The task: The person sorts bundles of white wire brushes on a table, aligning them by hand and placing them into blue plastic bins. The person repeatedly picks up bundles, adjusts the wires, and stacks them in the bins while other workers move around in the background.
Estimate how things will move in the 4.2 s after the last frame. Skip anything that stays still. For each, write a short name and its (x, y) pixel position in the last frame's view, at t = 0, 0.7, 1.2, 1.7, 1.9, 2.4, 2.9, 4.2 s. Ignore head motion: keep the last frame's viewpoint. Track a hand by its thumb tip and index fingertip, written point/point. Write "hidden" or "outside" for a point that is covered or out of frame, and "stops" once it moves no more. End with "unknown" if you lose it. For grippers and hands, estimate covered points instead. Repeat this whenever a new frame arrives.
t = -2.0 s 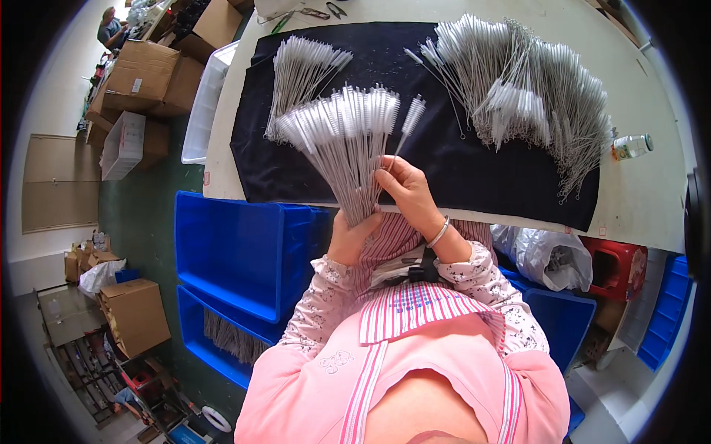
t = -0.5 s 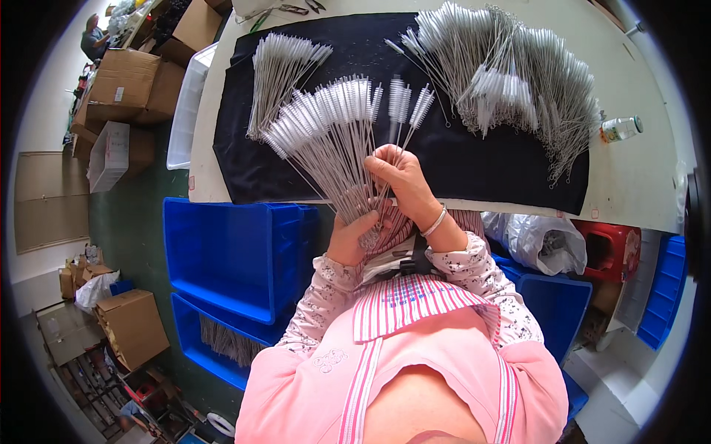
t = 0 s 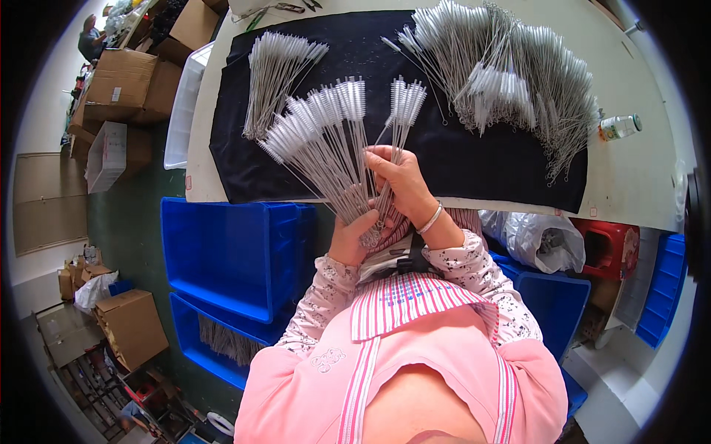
bundle of white wire brushes: (339, 144) (339, 140) (351, 136) (354, 136) (361, 135) (369, 139) (369, 140) (374, 139)
left hand: (375, 213)/(372, 191) (373, 208)/(366, 183) (377, 211)/(369, 187) (377, 207)/(367, 179) (381, 212)/(373, 181) (390, 223)/(376, 184) (391, 216)/(369, 183) (395, 214)/(386, 190)
right hand: (367, 155)/(367, 155) (382, 159)/(364, 146) (368, 165)/(362, 155) (377, 159)/(373, 149) (368, 165)/(366, 146) (374, 163)/(372, 157) (377, 162)/(369, 153) (382, 165)/(352, 148)

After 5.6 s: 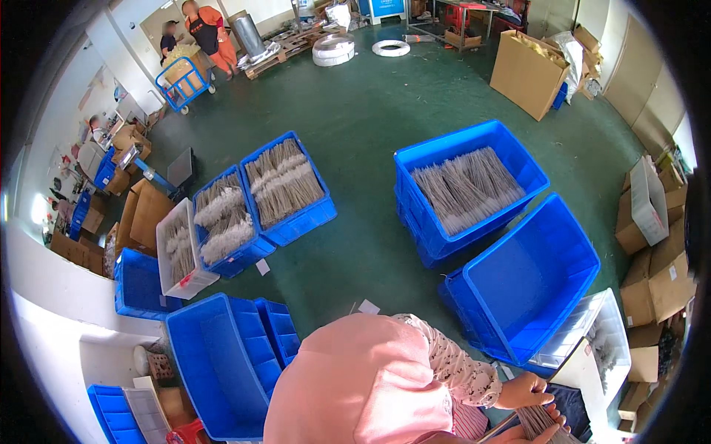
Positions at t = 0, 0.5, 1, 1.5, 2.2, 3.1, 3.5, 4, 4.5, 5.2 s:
bundle of white wire brushes: (538, 424) (549, 441) (551, 433) outside outside outside outside outside outside outside
left hand: (550, 399)/(529, 401) (502, 440)/(508, 431) outside (512, 441)/outside outside outside outside outside outside outside
right hand: (556, 415)/(564, 406) (547, 420)/(554, 413) (548, 421)/(555, 416) (539, 434)/(545, 430) outside outside outside outside outside outside

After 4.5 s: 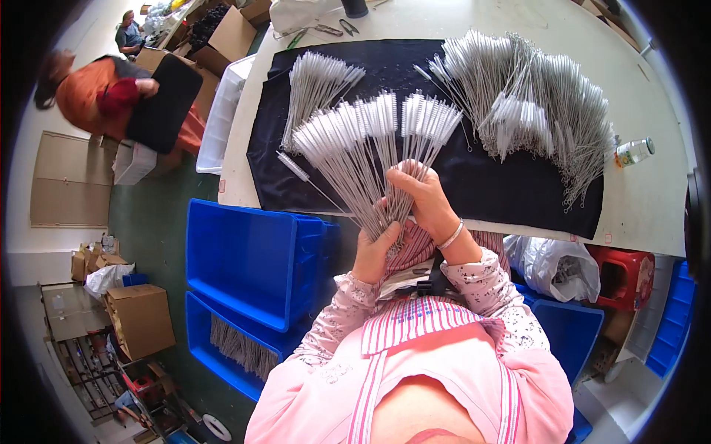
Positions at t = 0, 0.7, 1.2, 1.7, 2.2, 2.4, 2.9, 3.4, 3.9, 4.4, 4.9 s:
bundle of white wire brushes: (372, 155) (382, 166) (386, 181) (406, 183) (395, 178) (395, 173) (412, 160) (388, 176) (131, 234) (230, 112) (217, 157)
bundle of white wire brushes: (317, 89) (317, 89) (317, 89) (317, 89) (311, 87) (308, 86) (292, 87) (268, 91) (261, 119) (257, 111) (257, 111)
left hand: (397, 225)/(389, 200) (409, 242)/(411, 236) (400, 242)/(403, 237) (328, 133)/(283, 114) (307, 127)/(288, 107) (300, 125)/(283, 110) (289, 128)/(283, 123) (273, 133)/(260, 122) (272, 159)/(264, 157) (275, 151)/(266, 148) (275, 149)/(264, 148)
right hand: (392, 172)/(396, 175) (400, 191)/(373, 184) (397, 207)/(381, 190) (422, 196)/(409, 183) (422, 197)/(407, 186) (421, 197)/(407, 187) (422, 197)/(408, 187) (411, 195)/(403, 191) (351, 159)/(364, 156) (315, 80)/(326, 56) (305, 106)/(316, 70)

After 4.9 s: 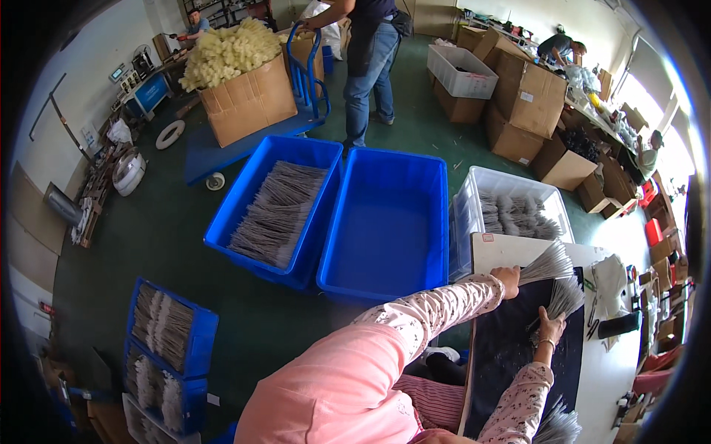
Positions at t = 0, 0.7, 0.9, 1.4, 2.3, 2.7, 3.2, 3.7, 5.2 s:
bundle of white wire brushes: (544, 266) (558, 292) (567, 345) (479, 427) (504, 441) outside outside outside (525, 424)
left hand: (513, 288)/(512, 274) (522, 296)/(526, 279) (526, 372)/(533, 357) outside/(437, 440) outside outside outside (446, 443)/(455, 437) (440, 422)/(450, 414)
right hand: (542, 309)/(566, 312) (521, 383)/(523, 379) (538, 399)/(532, 385) (486, 430)/(477, 408) (494, 438)/(505, 420) outside/(511, 429) outside/(502, 428) (494, 428)/(497, 422) (492, 413)/(493, 414)

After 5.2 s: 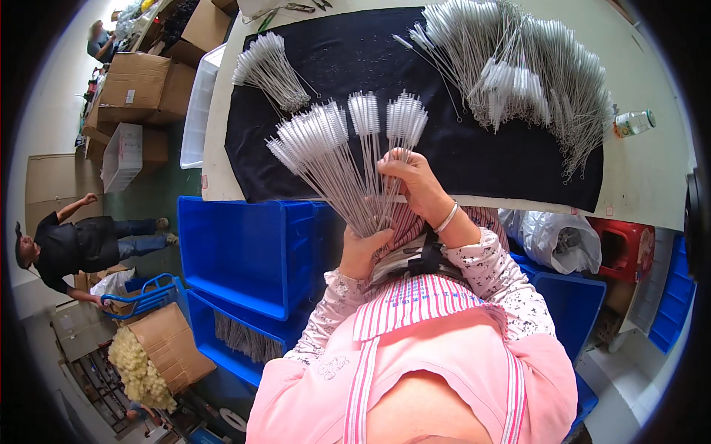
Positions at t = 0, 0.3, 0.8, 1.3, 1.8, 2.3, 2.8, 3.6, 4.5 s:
bundle of white wire brushes: (272, 72) (272, 72) (272, 72) (272, 72) (272, 72) (272, 72) (272, 72) (272, 72) (261, 63)
bundle of white wire brushes: (347, 159) (353, 159) (356, 157) (365, 157) (363, 157) (377, 160) (382, 159) (400, 154) (415, 149)
left hand: (390, 232)/(384, 214) (392, 234)/(385, 213) (392, 235)/(377, 201) (389, 244)/(390, 218) (383, 244)/(389, 217) (385, 229)/(379, 200) (394, 241)/(388, 206) (348, 155)/(340, 155) (281, 77)/(259, 81)
right hand: (380, 164)/(383, 161) (376, 165)/(381, 167) (382, 161)/(372, 161) (377, 172)/(372, 165) (376, 171)/(367, 162) (385, 166)/(372, 155) (386, 161)/(371, 155) (398, 169)/(374, 156) (419, 162)/(394, 152)

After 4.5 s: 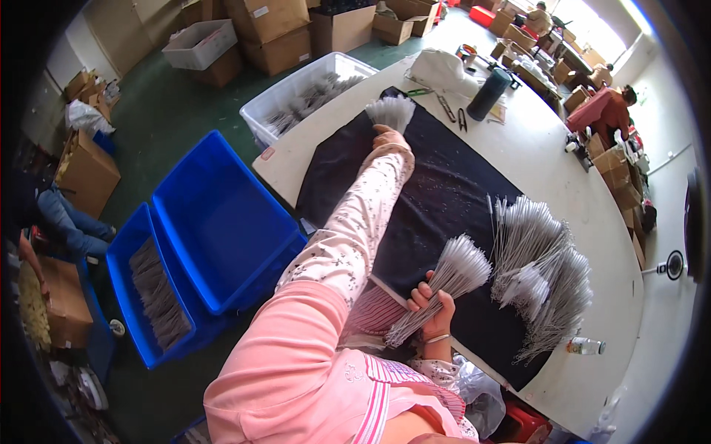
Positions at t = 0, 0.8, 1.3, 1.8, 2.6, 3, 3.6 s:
bundle of white wire brushes: (390, 118) (371, 188) (395, 254) (393, 248) (422, 230) (444, 245) (452, 236)
bundle of white wire brushes: (447, 283) (438, 268) (430, 262) (414, 249) (433, 238) (449, 250) (457, 244)
left hand: (391, 142)/(374, 127) (381, 223)/(380, 213) (407, 298)/(408, 269) (421, 299)/(423, 270) (396, 224)/(421, 231) (404, 212)/(432, 216) (418, 196)/(444, 202)
right hand: (442, 293)/(431, 273) (439, 266)/(420, 266) (412, 277)/(421, 260) (392, 298)/(435, 260) (384, 295)/(408, 271) (404, 220)/(412, 223) (412, 194)/(416, 193)

